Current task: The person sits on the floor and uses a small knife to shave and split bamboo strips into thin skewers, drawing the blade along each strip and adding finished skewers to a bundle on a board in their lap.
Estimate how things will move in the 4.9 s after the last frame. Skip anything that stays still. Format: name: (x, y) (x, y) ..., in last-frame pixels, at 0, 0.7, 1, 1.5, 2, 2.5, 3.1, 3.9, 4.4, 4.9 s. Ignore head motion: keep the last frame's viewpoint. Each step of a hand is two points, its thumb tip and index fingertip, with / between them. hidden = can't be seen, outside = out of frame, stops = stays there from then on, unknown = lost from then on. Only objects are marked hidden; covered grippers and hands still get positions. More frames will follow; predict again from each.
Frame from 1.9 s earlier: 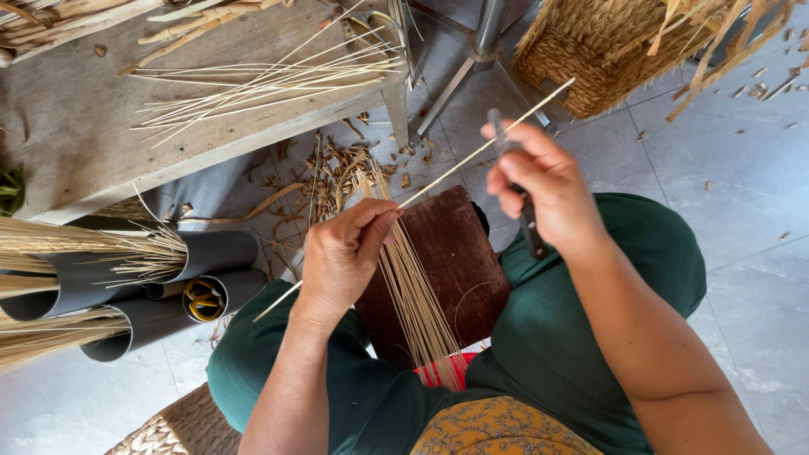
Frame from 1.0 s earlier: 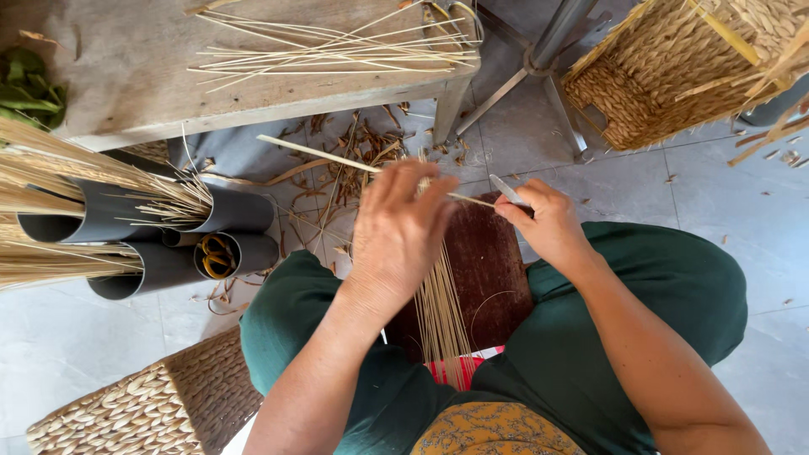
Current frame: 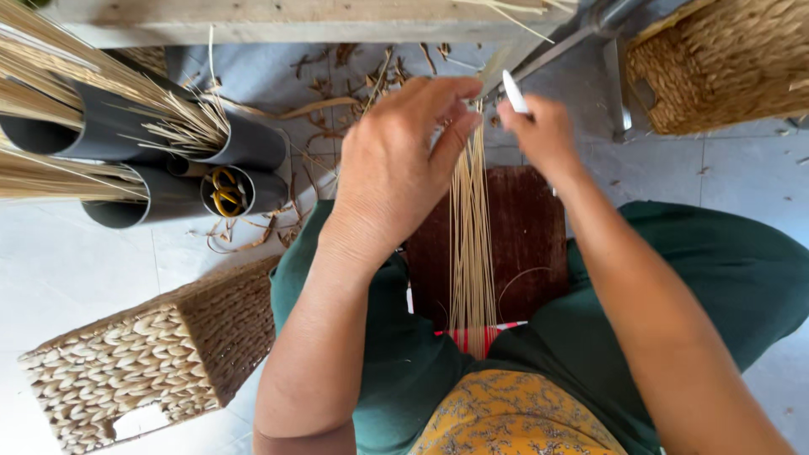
small black-handled knife: (525, 116) (463, 244) (467, 243) (470, 243) (473, 244) (491, 240) (522, 247) (545, 225) (546, 247) (551, 240)
long bamboo strip: hidden hidden hidden hidden hidden hidden (509, 285) (525, 217) (527, 249) (531, 229)
left hand: (474, 125)/(472, 94) (507, 145)/(503, 127) (507, 152)/(503, 135) (507, 155)/(502, 138) (506, 158)/(501, 143) (500, 157)/(495, 142) (495, 164)/(490, 148) outside unknown
right hand: (492, 96)/(492, 94) (447, 247)/(462, 241) (454, 243)/(467, 242) (456, 243)/(469, 245) (457, 243)/(472, 245) (474, 235)/(480, 240) (493, 220)/(492, 225) (515, 215)/(516, 216) (519, 212)/(520, 211) (528, 210)/(527, 206)

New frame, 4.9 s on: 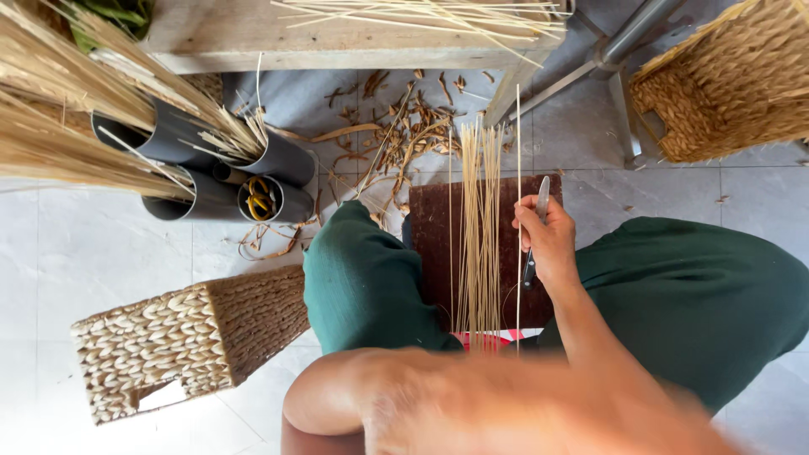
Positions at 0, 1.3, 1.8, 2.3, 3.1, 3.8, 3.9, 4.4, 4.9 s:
small black-handled knife: (537, 227) (599, 202) (578, 219) (649, 203) (558, 206) (582, 201) (593, 203) (601, 249) (598, 250)
long bamboo strip: (518, 217) (548, 152) (570, 171) (565, 168) (543, 193) (524, 183) (530, 184) (562, 196) (563, 195)
left hand: outside/(725, 436) (523, 197)/(530, 187) (518, 203)/(532, 186) (522, 186)/(535, 167) (560, 169)/(570, 145) (549, 176)/(559, 155) (553, 179)/(564, 158) (562, 198)/(587, 173) (552, 204)/(586, 174)
right hand: (515, 199)/(515, 196) (600, 165)/(570, 154) (572, 197)/(551, 166) (651, 175)/(638, 140) (560, 205)/(542, 180) (573, 204)/(565, 180) (588, 206)/(577, 177) (625, 225)/(592, 180) (619, 228)/(592, 184)

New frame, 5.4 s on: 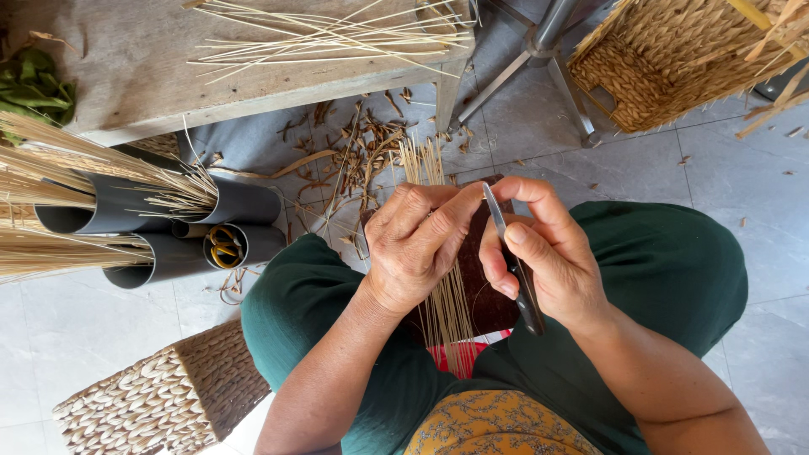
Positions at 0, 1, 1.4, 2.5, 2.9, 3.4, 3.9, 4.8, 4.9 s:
small black-handled knife: (509, 253) (511, 256) (510, 259) (507, 253) (505, 249) (495, 275) (468, 263) (457, 291) (462, 282)
long bamboo strip: (470, 206) (484, 202) (482, 202) (482, 204) (481, 198) (468, 200) (463, 125) (316, 127) (323, 133)
thin split bamboo skewer: hidden hidden hidden hidden hidden hidden (456, 101) (295, 117) (302, 119)
left hand: (469, 212)/(477, 187) (483, 208)/(488, 189) (478, 211)/(482, 194) (482, 203)/(483, 193) (477, 200)/(482, 188) (476, 203)/(473, 190) (433, 189)/(421, 152) (320, 128)/(328, 124) (329, 133)/(334, 125)
right hand: (519, 229)/(494, 193) (522, 227)/(497, 195) (523, 226)/(496, 202) (513, 213)/(496, 195) (511, 210)/(493, 192) (475, 220)/(462, 207) (441, 214)/(431, 212) (414, 255)/(407, 253) (424, 232)/(414, 234)

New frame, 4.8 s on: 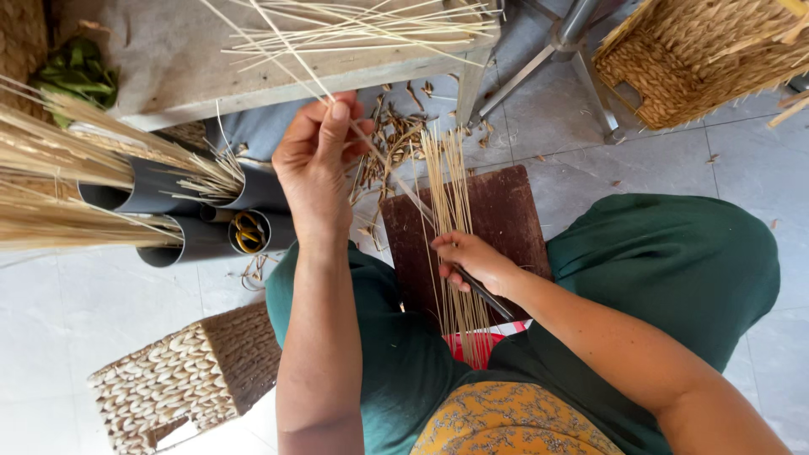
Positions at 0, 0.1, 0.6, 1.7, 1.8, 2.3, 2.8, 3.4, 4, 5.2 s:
small black-handled knife: (473, 282) (479, 272) (499, 231) (589, 188) (581, 187) (534, 207) (543, 257) (518, 368) (512, 421) (525, 441)
long bamboo strip: (339, 111) (346, 116) (431, 144) (573, 100) (563, 93) (497, 106) (494, 140) (267, 334) (500, 340) (565, 422)
thin split bamboo skewer: (319, 100) (325, 102) (420, 133) (307, 21) (312, 16) hidden hidden hidden hidden hidden
left hand: (343, 109)/(351, 106) (352, 114)/(357, 106) (428, 138)/(430, 125) outside outside (394, 37)/(398, 39) (492, 162)/(507, 144) outside/(339, 436) (429, 433)/(445, 421) outside
right hand: (431, 245)/(424, 242) (442, 221)/(431, 223) (469, 208)/(467, 214) (571, 160)/(562, 160) (561, 159)/(552, 160) (510, 181)/(502, 183) (519, 226)/(508, 220) (514, 339)/(477, 327) (514, 431)/(490, 390) (527, 453)/(513, 423)

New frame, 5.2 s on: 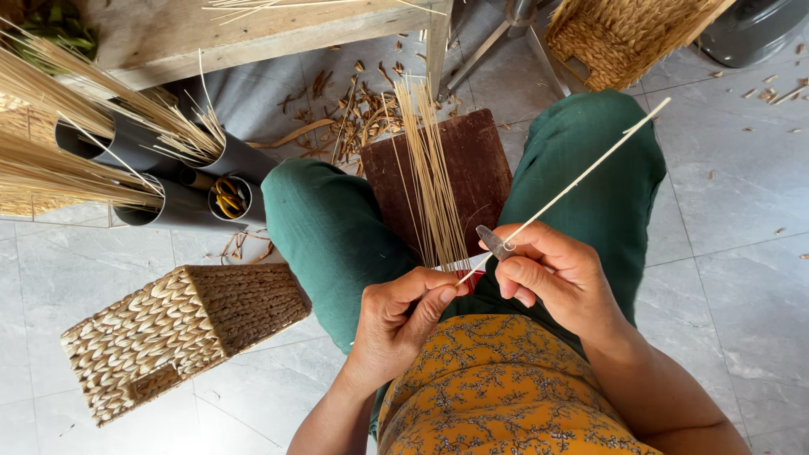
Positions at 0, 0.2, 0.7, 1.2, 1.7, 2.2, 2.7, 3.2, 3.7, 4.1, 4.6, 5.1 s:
small black-handled knife: (506, 254) (510, 253) (556, 236) (607, 226) (667, 204) (582, 213) (565, 220) (645, 218) (582, 230) (572, 238) (554, 240) (522, 259)
long bamboo strip: (537, 215) (537, 219) (534, 226) (520, 246) (477, 231) (486, 232) (496, 230) (473, 207) (494, 218) (484, 213) (475, 234) (441, 264)
left hand: (451, 291)/(462, 287) (447, 294)/(455, 293) (433, 307)/(439, 305) (421, 315)/(427, 314) (400, 302)/(408, 301) (400, 302)/(403, 295) (415, 297)/(420, 283) (400, 283)/(404, 269) (415, 291)/(420, 275) (412, 289)/(415, 275) (423, 289)/(427, 276) (437, 274)/(443, 263)
right hand: (509, 265)/(494, 240) (513, 262)/(498, 234) (552, 232)/(540, 212) (602, 207)/(590, 188) (683, 167)/(670, 134) (576, 223)/(589, 152) (560, 234)/(547, 190) (637, 200)/(666, 126) (574, 218)/(573, 163) (565, 229)/(592, 155) (547, 228)/(547, 175) (521, 257)/(506, 213)

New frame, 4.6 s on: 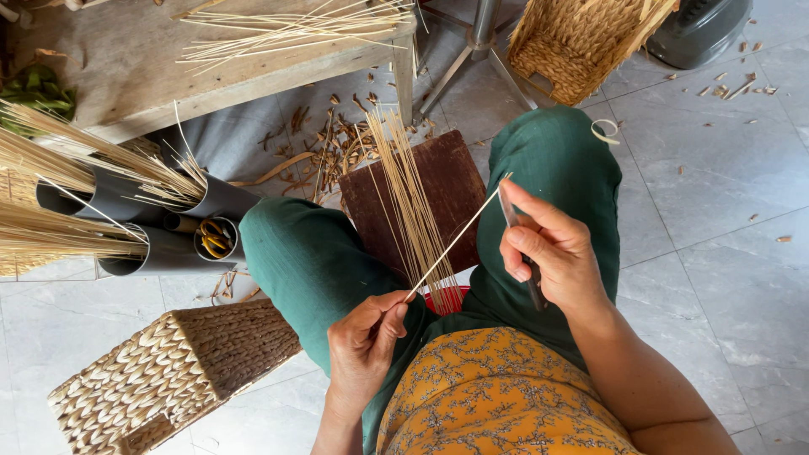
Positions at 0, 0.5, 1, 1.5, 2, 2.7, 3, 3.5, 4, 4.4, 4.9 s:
small black-handled knife: (522, 246) (496, 268) (488, 276) (485, 291) (477, 273) (469, 286) (468, 284) (456, 336) (454, 367) (465, 314) (456, 292)
long bamboo strip: (449, 248) (419, 280) (403, 300) (393, 301) (391, 305) (413, 344) (388, 356) (368, 298) (279, 261) (413, 194) (459, 158)
left hand: (405, 307)/(408, 293) (416, 290)/(421, 279) (449, 262)/(451, 244) (443, 252)/(444, 238) (441, 259)/(440, 244) (424, 256)/(441, 255) (426, 248)/(439, 250) (355, 177)/(361, 173) outside (430, 378)/(423, 364) (420, 298)/(426, 292)
right hand: (515, 235)/(508, 186) (495, 265)/(476, 225) (494, 283)/(471, 243) (489, 299)/(463, 259) (479, 285)/(456, 242) (477, 295)/(449, 264) (473, 293)/(448, 262) (460, 350)/(417, 332) (460, 374)/(393, 342) (457, 302)/(408, 275) (446, 283)/(419, 252)

